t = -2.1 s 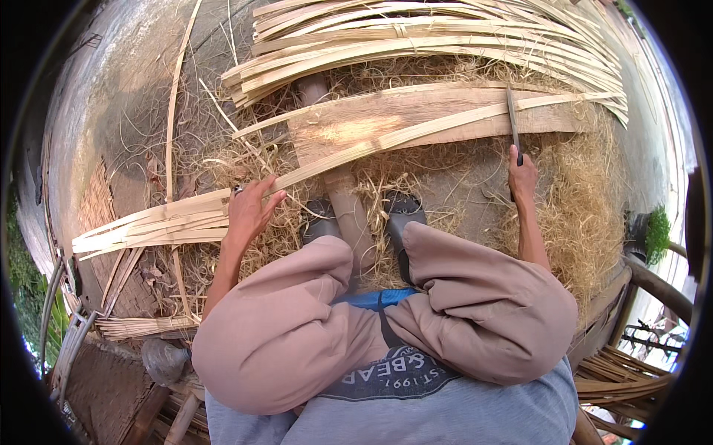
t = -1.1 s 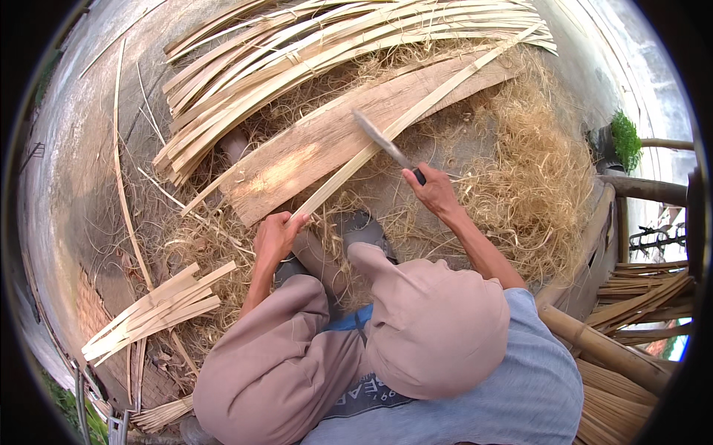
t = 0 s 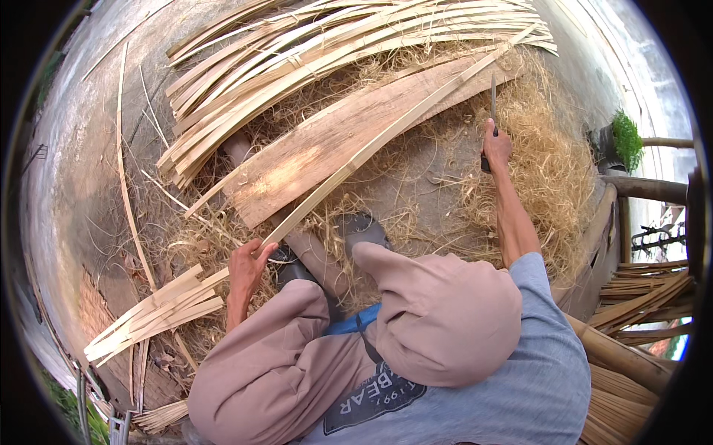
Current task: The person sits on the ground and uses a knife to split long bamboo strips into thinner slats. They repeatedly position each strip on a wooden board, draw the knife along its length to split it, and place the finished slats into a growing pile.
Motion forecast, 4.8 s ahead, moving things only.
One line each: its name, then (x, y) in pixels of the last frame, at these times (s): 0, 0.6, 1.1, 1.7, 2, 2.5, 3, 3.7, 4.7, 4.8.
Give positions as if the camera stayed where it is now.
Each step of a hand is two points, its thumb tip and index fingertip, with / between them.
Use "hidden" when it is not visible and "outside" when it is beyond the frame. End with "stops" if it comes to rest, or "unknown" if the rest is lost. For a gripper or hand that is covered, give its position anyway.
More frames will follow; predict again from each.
large knife with black handle: (494, 117) (462, 119) (399, 163) (389, 170) (434, 127) (434, 135) (453, 112) (360, 156) (289, 269) (297, 228)
long thin bamboo strip: (373, 146) (377, 135) (372, 134) (371, 137) (392, 130) (390, 127) (370, 129) (379, 119) (368, 120) (371, 119)
left hand: (276, 242)/(267, 246) (293, 224)/(282, 206) (283, 222)/(274, 201) (293, 216)/(282, 198) (302, 220)/(292, 201) (293, 220)/(291, 212) (265, 232)/(254, 217) (392, 115)/(380, 111) (410, 97)/(403, 103) (404, 97)/(400, 103)
right hand: (477, 122)/(478, 145) (462, 126)/(466, 143) (399, 176)/(396, 196) (388, 185)/(391, 198) (425, 146)/(438, 149) (421, 171)/(434, 170) (452, 130)/(460, 144) (362, 200)/(363, 204) (316, 242)/(325, 221) (324, 247)/(322, 224)

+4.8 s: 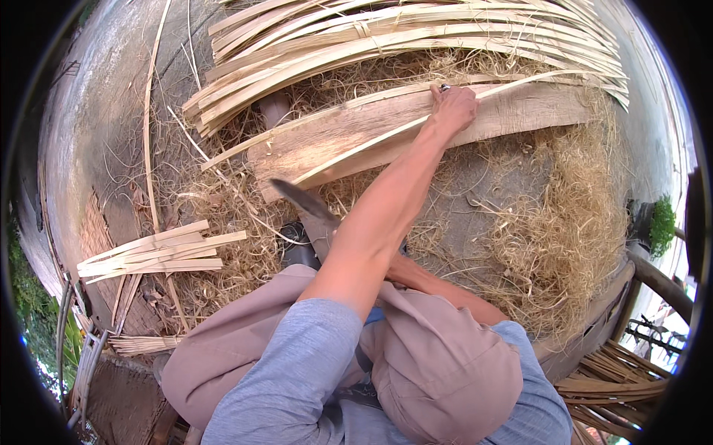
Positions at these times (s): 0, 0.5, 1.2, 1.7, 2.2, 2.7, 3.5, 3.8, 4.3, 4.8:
large knife with black handle: (321, 211) (315, 220) (382, 159) (359, 187) (334, 205) (381, 158) (504, 135) (422, 165) (445, 158) (498, 138)
long thin bamboo strip: (432, 116) (430, 116) (425, 118) (422, 119) (424, 118) (422, 115) (453, 111) (451, 134) (436, 137) (419, 142)
left hand: (475, 106)/(469, 110) (469, 106)/(467, 115) (467, 107)/(455, 103) (471, 108)/(456, 103) (472, 111)/(457, 104) (474, 103)/(464, 91) (336, 193)/(318, 179) (353, 198)/(332, 198) (312, 220)/(297, 234) (260, 244)/(252, 256)
right hand: (343, 241)/(348, 214) (350, 219)/(365, 210) (362, 225)/(362, 203) (369, 211)/(373, 204) (355, 224)/(358, 221) (354, 226)/(359, 224) (493, 159)/(504, 161) (426, 194)/(439, 194) (451, 189)/(462, 190) (492, 160)/(502, 166)

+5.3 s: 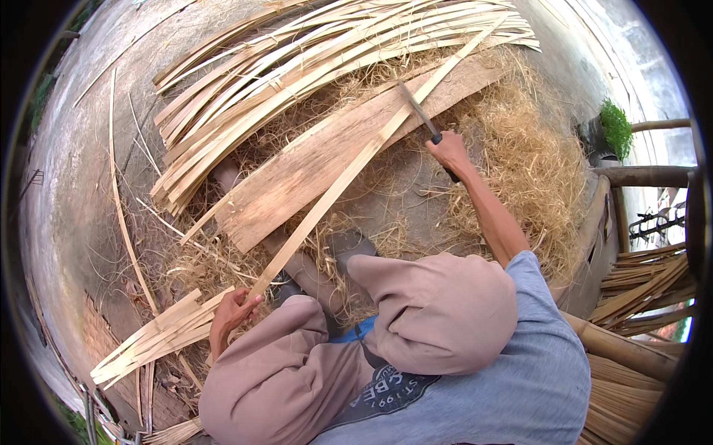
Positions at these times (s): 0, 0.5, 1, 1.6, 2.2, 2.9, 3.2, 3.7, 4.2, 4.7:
large knife with black handle: (428, 125) (378, 155) (445, 123) (395, 141) (354, 209) (421, 123) (323, 221) (325, 235) (358, 186) (428, 124)
long thin bamboo strip: (350, 174) (342, 174) (331, 199) (336, 192) (338, 189) (309, 201) (312, 195) (324, 191) (328, 191) (303, 215)
left hand: (259, 287)/(257, 302) (269, 273)/(264, 291) (228, 325)/(228, 340) (283, 271)/(274, 250) (277, 250)/(279, 246) (245, 288)/(241, 292) (277, 260)/(272, 258) (284, 250)/(278, 239) (289, 249)/(283, 230) (268, 273)/(259, 256)
right hand: (430, 141)/(440, 147) (391, 178)/(403, 177) (436, 148)/(446, 152) (396, 148)/(407, 174) (369, 209)/(389, 212) (421, 128)/(434, 151) (335, 234)/(359, 226) (339, 245)/(361, 238) (370, 203)/(392, 211) (431, 134)/(451, 152)

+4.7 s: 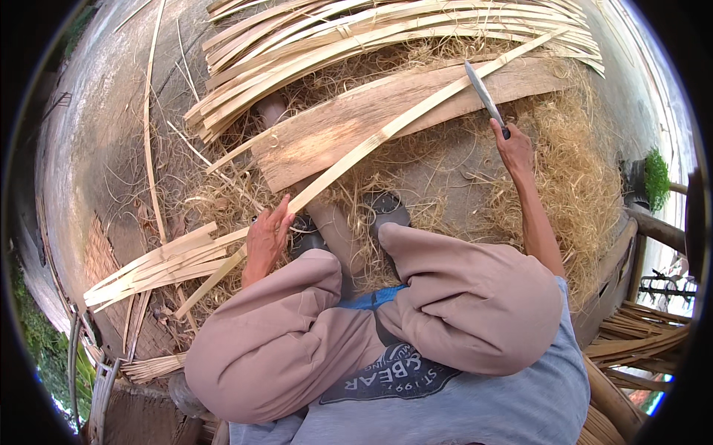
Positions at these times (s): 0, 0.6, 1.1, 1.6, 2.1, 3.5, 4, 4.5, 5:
large knife with black handle: (491, 109) (472, 113) (469, 114) (470, 114) (467, 114) (470, 114) (417, 148) (513, 106) (442, 121)
long thin bamboo strip: (343, 165) (345, 160) (345, 161) (350, 157) (373, 135) (390, 129) (385, 142) (358, 161) (362, 158)
left hand: (292, 218)/(287, 198) (325, 187)/(321, 182) (326, 189)/(321, 186) (327, 233)/(323, 224) (391, 142)/(389, 137) (368, 178)/(364, 168) (308, 216)/(309, 191) (265, 249)/(264, 227) (306, 202)/(295, 224)
right hand: (493, 119)/(506, 143) (469, 119)/(478, 145) (468, 120)/(474, 147) (467, 118)/(474, 144) (465, 118)/(467, 146) (468, 118)/(470, 148) (427, 163)/(447, 173) (501, 109)/(506, 138) (439, 142)/(451, 160)

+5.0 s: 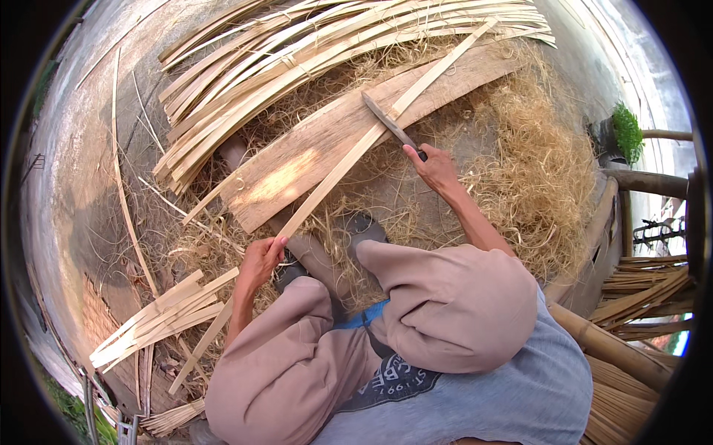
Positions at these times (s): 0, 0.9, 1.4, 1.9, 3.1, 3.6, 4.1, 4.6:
large knife with black handle: (398, 131) (327, 218) (346, 189) (379, 133) (422, 115) (336, 201) (351, 195) (417, 110)
long thin bamboo strip: (328, 185) (312, 195) (317, 191) (319, 188) (319, 193) (307, 204) (316, 200) (310, 202)
left hand: (282, 237)/(276, 260) (291, 225)/(285, 236) (298, 223)/(296, 213) (289, 226)/(290, 223) (281, 251)/(274, 238) (284, 241)/(275, 250) (289, 246)/(281, 260) (257, 279)/(252, 294)
right hand: (399, 154)/(415, 167) (343, 218)/(368, 214) (361, 206)/(383, 205) (391, 149)/(413, 163) (422, 129)/(437, 150) (348, 213)/(370, 207) (371, 198)/(392, 199) (421, 122)/(438, 145)

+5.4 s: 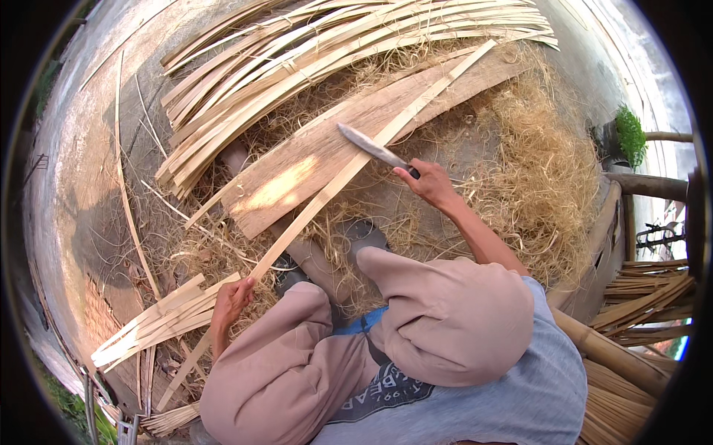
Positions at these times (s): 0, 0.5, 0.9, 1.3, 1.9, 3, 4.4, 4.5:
large knife with black handle: (384, 155) (376, 168) (417, 126) (465, 104) (439, 116) (441, 109) (339, 188) (355, 165)
long thin bamboo strip: (314, 206) (315, 202) (289, 224) (290, 228) (281, 240) (286, 229) (298, 213) (299, 215)
left hand: (251, 277)/(251, 301) (271, 244)/(265, 273) (224, 291)/(224, 314) (218, 301)/(218, 323) (217, 318)/(210, 339) (277, 255)/(268, 238) (290, 238)/(280, 247) (288, 240)/(279, 249)
right hand: (395, 170)/(417, 177) (390, 180)/(410, 183) (421, 146)/(440, 161) (460, 110)/(468, 134) (441, 136)/(454, 155) (435, 115)/(444, 141) (360, 189)/(383, 192) (370, 175)/(392, 182)

